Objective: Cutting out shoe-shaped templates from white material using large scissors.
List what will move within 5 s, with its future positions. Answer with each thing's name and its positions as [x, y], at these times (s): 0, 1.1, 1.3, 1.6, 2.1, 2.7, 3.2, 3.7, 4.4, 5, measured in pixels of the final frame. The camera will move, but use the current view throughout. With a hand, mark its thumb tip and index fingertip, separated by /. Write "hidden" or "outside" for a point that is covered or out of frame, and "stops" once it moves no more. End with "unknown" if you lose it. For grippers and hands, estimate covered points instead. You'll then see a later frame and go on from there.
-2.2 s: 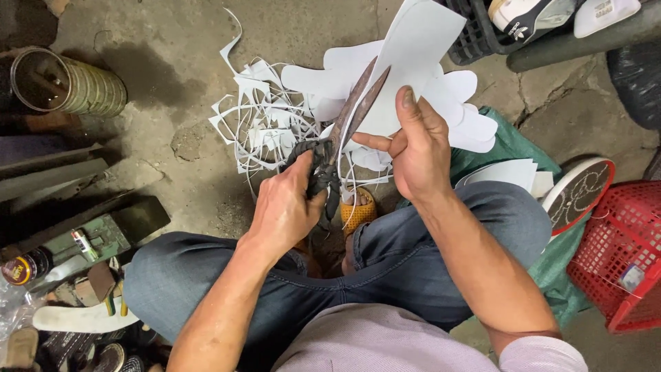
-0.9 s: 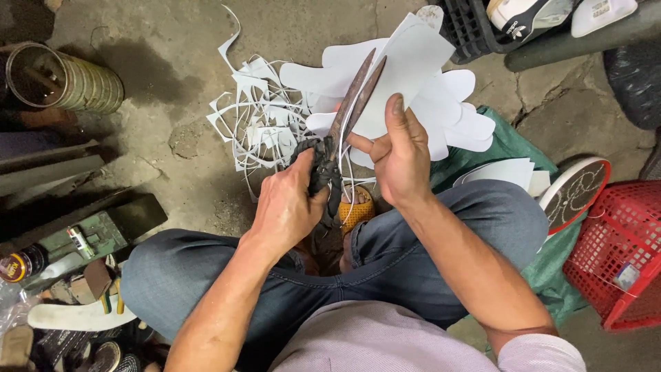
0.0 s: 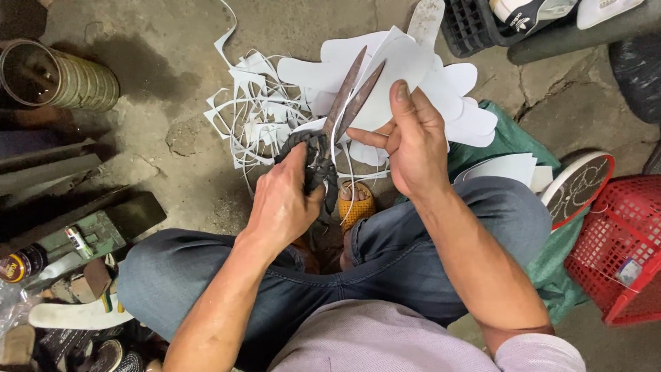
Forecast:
white insole-shaped sheet: [390, 77] [383, 83] [381, 83] [380, 82] [369, 93] [361, 102] [360, 101] [362, 106] [379, 115] [372, 119]
right hand: [399, 88]/[397, 121] [390, 102]/[378, 122] [389, 100]/[375, 121] [386, 103]/[377, 128] [377, 107]/[373, 135] [367, 109]/[346, 111] [369, 104]/[350, 108] [373, 105]/[355, 112] [390, 105]/[374, 107] [377, 111]/[363, 121]

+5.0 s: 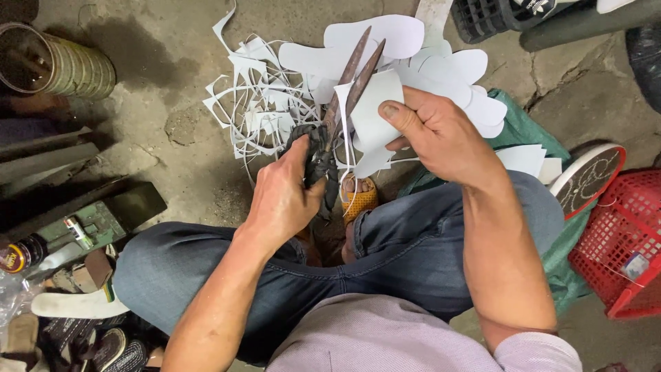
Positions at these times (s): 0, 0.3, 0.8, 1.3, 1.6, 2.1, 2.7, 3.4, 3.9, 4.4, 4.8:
large scissors with black wrapped handles: [326, 129] [330, 132] [334, 142] [307, 124] [237, 112] [279, 118] [344, 133] [343, 128] [339, 138] [334, 134] [333, 133]
white insole-shaped sheet: [378, 109] [387, 111] [397, 119] [369, 154] [342, 106] [442, 151] [492, 120] [485, 120] [511, 106] [499, 107] [498, 109]
left hand: [314, 184]/[311, 145] [309, 187]/[308, 147] [311, 193]/[311, 151] [331, 164]/[321, 134] [283, 126]/[269, 119] [321, 144]/[305, 128] [340, 182]/[328, 142] [338, 179]/[333, 145] [332, 188]/[325, 152] [327, 186]/[321, 147] [325, 186]/[321, 150]
right hand: [383, 100]/[368, 111] [406, 108]/[398, 121] [410, 113]/[428, 137] [363, 142]/[371, 134] [337, 127]/[339, 130] [344, 107]/[342, 104] [415, 84]/[387, 80] [406, 86]/[378, 89] [404, 95]/[397, 122] [386, 104]/[385, 124] [385, 105]/[384, 126]

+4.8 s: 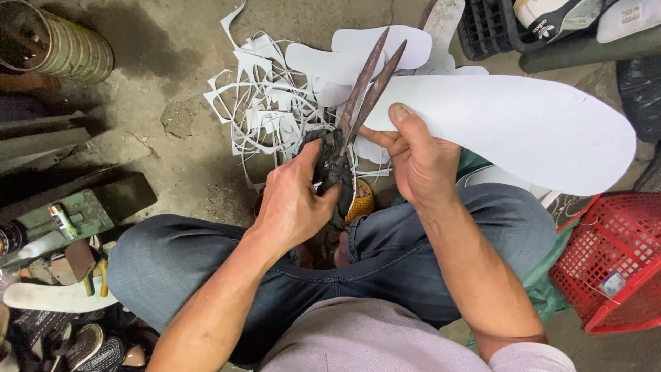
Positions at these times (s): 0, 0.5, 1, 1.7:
large scissors with black wrapped handles: [342, 137] [340, 138] [263, 124] [126, 197]
white insole-shaped sheet: [506, 126] [508, 125] [377, 118] [421, 87]
left hand: [330, 189]/[328, 153] [326, 186]/[324, 151] [299, 167]/[289, 136] [186, 208]/[163, 192]
right hand: [396, 114]/[393, 134] [394, 113]/[393, 128] [337, 182]/[322, 173] [467, 65]/[480, 43]

